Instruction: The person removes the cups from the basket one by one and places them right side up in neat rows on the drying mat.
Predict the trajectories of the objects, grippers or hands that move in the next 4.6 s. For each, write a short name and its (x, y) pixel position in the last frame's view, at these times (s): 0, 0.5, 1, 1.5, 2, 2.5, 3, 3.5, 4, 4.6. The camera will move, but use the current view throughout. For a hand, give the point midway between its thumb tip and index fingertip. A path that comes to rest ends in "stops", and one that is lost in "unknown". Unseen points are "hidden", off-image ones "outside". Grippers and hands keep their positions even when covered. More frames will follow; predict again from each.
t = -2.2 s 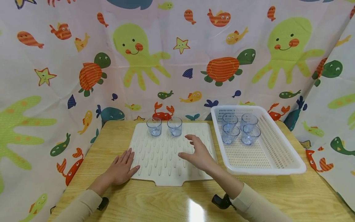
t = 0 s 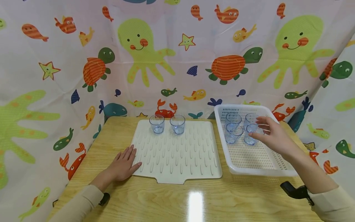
clear blue cup: (254, 134) (254, 134) (254, 134) (254, 134) (252, 134) (252, 136) (251, 132) (253, 124) (252, 118) (248, 119)
right hand: (251, 125) (257, 120) (255, 125) (253, 131) (251, 131) (251, 133) (251, 130) (252, 122) (250, 116) (244, 115)

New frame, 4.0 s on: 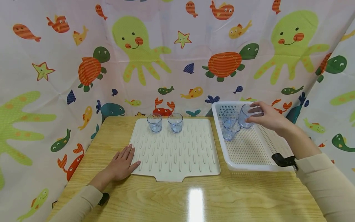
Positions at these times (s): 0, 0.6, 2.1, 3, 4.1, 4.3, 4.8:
clear blue cup: (248, 115) (244, 116) (203, 135) (195, 132) (195, 122) stops
right hand: (247, 113) (241, 112) (202, 132) (195, 129) (197, 116) stops

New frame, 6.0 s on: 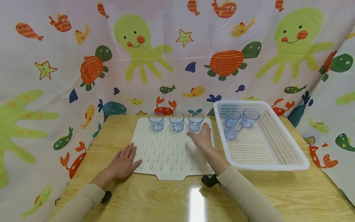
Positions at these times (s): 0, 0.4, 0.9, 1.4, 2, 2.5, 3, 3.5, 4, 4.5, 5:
clear blue cup: (232, 129) (232, 129) (232, 129) (232, 129) (232, 129) (232, 129) (232, 129) (231, 129) (231, 129) (232, 127) (231, 122)
right hand: (197, 127) (195, 131) (199, 134) (218, 131) (242, 119) (244, 116) (237, 128) (233, 129) (232, 129) (233, 126) (233, 122)

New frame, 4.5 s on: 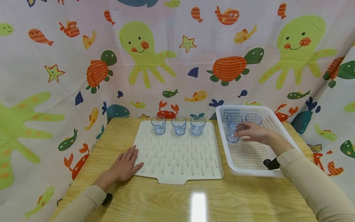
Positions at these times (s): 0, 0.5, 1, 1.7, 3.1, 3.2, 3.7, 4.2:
clear blue cup: (234, 132) (233, 127) (233, 123) (227, 122) (188, 139) (186, 140) (178, 140) (172, 138)
right hand: (235, 131) (235, 127) (235, 122) (227, 121) (188, 141) (186, 142) (178, 141) (172, 139)

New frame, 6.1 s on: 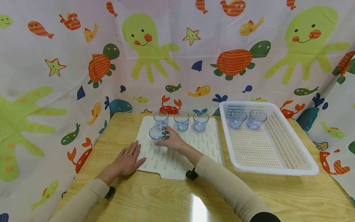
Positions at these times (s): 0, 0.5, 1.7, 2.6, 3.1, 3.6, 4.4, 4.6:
right hand: (161, 135) (172, 139) (192, 149) (229, 138) (245, 120) (248, 113) (237, 121) (236, 121)

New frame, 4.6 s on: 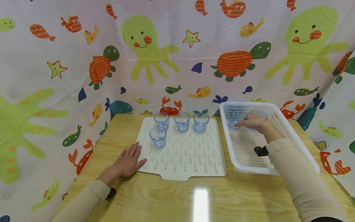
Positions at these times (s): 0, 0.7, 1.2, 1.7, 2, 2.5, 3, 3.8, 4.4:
clear blue cup: (237, 120) (236, 120) (235, 120) (237, 118) (238, 115) (238, 110) (237, 110) (231, 117) (220, 123)
right hand: (237, 122) (236, 118) (234, 117) (236, 115) (239, 112) (240, 107) (238, 108) (231, 115) (220, 122)

